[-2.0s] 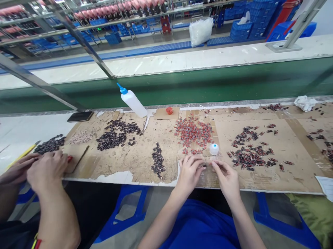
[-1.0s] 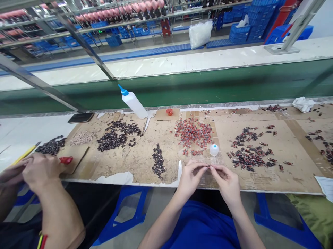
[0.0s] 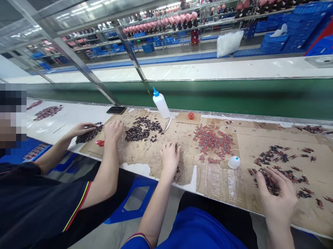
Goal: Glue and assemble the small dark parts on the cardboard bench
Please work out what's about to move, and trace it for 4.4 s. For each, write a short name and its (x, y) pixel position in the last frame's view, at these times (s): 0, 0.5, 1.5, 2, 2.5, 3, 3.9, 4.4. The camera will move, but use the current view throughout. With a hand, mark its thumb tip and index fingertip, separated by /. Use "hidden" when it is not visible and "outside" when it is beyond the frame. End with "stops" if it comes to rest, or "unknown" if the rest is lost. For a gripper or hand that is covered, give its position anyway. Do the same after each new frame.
small glue bottle with blue nozzle: (234, 163) (241, 162) (242, 178) (241, 177) (240, 177) (254, 174) (232, 165) (232, 165)
left hand: (179, 147)/(179, 144) (189, 151)/(193, 149) (215, 177)/(218, 176) (215, 178)/(218, 176) (215, 178)/(217, 176) (215, 178)/(217, 176) (204, 163)/(206, 163) (221, 178)/(225, 181)
right hand: (257, 172)/(262, 169) (231, 162)/(240, 160) (237, 173)/(236, 177) (237, 173)/(236, 175) (236, 173)/(235, 177) (246, 173)/(254, 174) (227, 169)/(233, 162) (226, 180)/(223, 180)

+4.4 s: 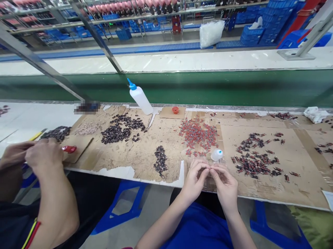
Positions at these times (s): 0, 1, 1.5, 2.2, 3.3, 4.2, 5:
small glue bottle with blue nozzle: (217, 155) (217, 155) (217, 155) (217, 155) (231, 160) (242, 167) (223, 168)
small dark plastic part: hidden hidden hidden hidden (182, 159) (201, 168) (203, 168)
left hand: (207, 169)/(211, 170) (206, 170)/(211, 171) (207, 172)/(210, 173) (208, 174)/(208, 167) (180, 158)/(184, 156) (202, 170)/(203, 168) (202, 169)/(204, 169)
right hand: (211, 170)/(209, 170) (211, 174)/(209, 172) (210, 174)/(209, 173) (214, 175)/(212, 173) (222, 163)/(230, 160) (243, 166)/(240, 164) (221, 165)/(220, 168)

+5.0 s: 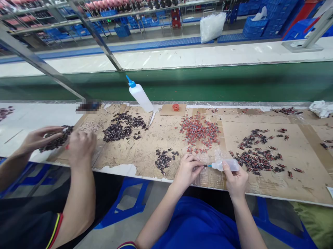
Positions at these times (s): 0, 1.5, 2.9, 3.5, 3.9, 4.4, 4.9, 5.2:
small glue bottle with blue nozzle: (225, 165) (230, 153) (219, 153) stops
small dark plastic part: (205, 165) (205, 165) (211, 167) (211, 168) (212, 169) (215, 171) hidden hidden
small red plastic part: hidden hidden (203, 164) (210, 168) (211, 169) (214, 170) hidden hidden
left hand: (203, 166)/(206, 166) (190, 155)/(192, 152) (201, 165)/(205, 166) (208, 169)/(213, 169) (210, 171)/(213, 170) (214, 172)/(214, 170) (178, 154)/(181, 153) (185, 156)/(187, 158)
right hand: (223, 162)/(222, 165) (224, 157)/(235, 152) (214, 169)/(213, 167) (212, 171)/(211, 169) (214, 172)/(212, 172) (216, 175)/(214, 172) (237, 160)/(241, 155) (213, 155)/(219, 150)

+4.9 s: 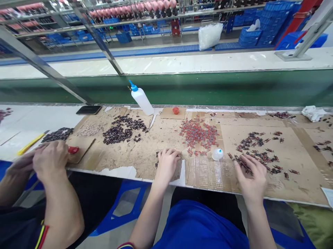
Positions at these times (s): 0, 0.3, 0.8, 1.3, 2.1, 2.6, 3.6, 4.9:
small glue bottle with blue nozzle: (217, 154) (218, 154) (240, 164) (230, 167) (227, 166) (226, 166) (218, 153) (217, 154)
left hand: (177, 156)/(181, 155) (184, 158)/(187, 159) (207, 167)/(208, 166) (204, 169)/(207, 166) (204, 169)/(207, 166) (204, 169)/(207, 167) (189, 156)/(191, 156) (187, 157)/(186, 159)
right hand: (235, 161)/(238, 156) (212, 156)/(217, 152) (235, 166)/(238, 161) (227, 163)/(227, 168) (225, 162)/(225, 166) (224, 162)/(224, 167) (212, 156)/(219, 149) (208, 179)/(207, 177)

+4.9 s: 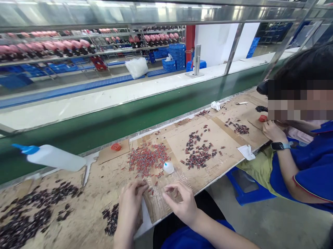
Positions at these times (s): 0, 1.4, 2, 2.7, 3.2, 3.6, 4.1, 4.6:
small glue bottle with blue nozzle: (169, 167) (169, 167) (169, 167) (169, 167) (169, 167) (172, 163) (188, 159) (184, 163)
small dark plastic part: (156, 184) (170, 179) (168, 181) (169, 179) hidden hidden hidden hidden
small red plastic part: (150, 190) (170, 180) (168, 180) (170, 179) hidden hidden hidden hidden
left hand: (146, 184)/(146, 187) (168, 182)/(170, 179) (168, 181)/(172, 179) (171, 180)/(173, 179) (124, 191)/(130, 186) (123, 195)/(132, 186) (162, 179)/(166, 176) (164, 181)/(167, 177)
right hand: (166, 194)/(164, 193) (171, 180)/(173, 177) (170, 181)/(171, 178) (173, 181)/(171, 181) (180, 161)/(182, 152) (170, 168)/(172, 161) (188, 159)/(187, 155) (182, 161)/(185, 164)

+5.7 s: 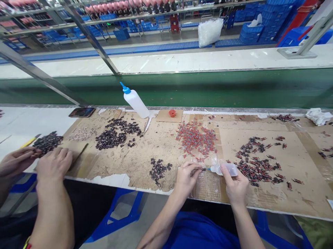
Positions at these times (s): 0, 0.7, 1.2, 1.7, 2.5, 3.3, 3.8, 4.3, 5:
small glue bottle with blue nozzle: (224, 169) (231, 163) (221, 159) (203, 160) (203, 160) (203, 160) (203, 160) (203, 160) (217, 161)
small dark plastic part: (204, 169) (203, 169) hidden hidden (210, 172) (211, 176) (212, 176) (248, 164) hidden
small red plastic part: hidden hidden hidden hidden (206, 172) (210, 175) (210, 175) (247, 162) hidden
left hand: (200, 170)/(203, 169) (187, 161)/(190, 160) (187, 166)/(190, 167) (208, 173)/(211, 178) (204, 172)/(208, 172) (213, 178)/(212, 176) (212, 178)/(211, 176) (194, 177)/(198, 171) (169, 164)/(173, 167)
right hand: (221, 166)/(220, 169) (225, 165)/(236, 165) (212, 159)/(228, 157) (211, 181)/(207, 180) (213, 174)/(211, 172) (213, 178)/(212, 177) (213, 180)/(211, 176) (246, 167)/(246, 162) (213, 166)/(216, 157)

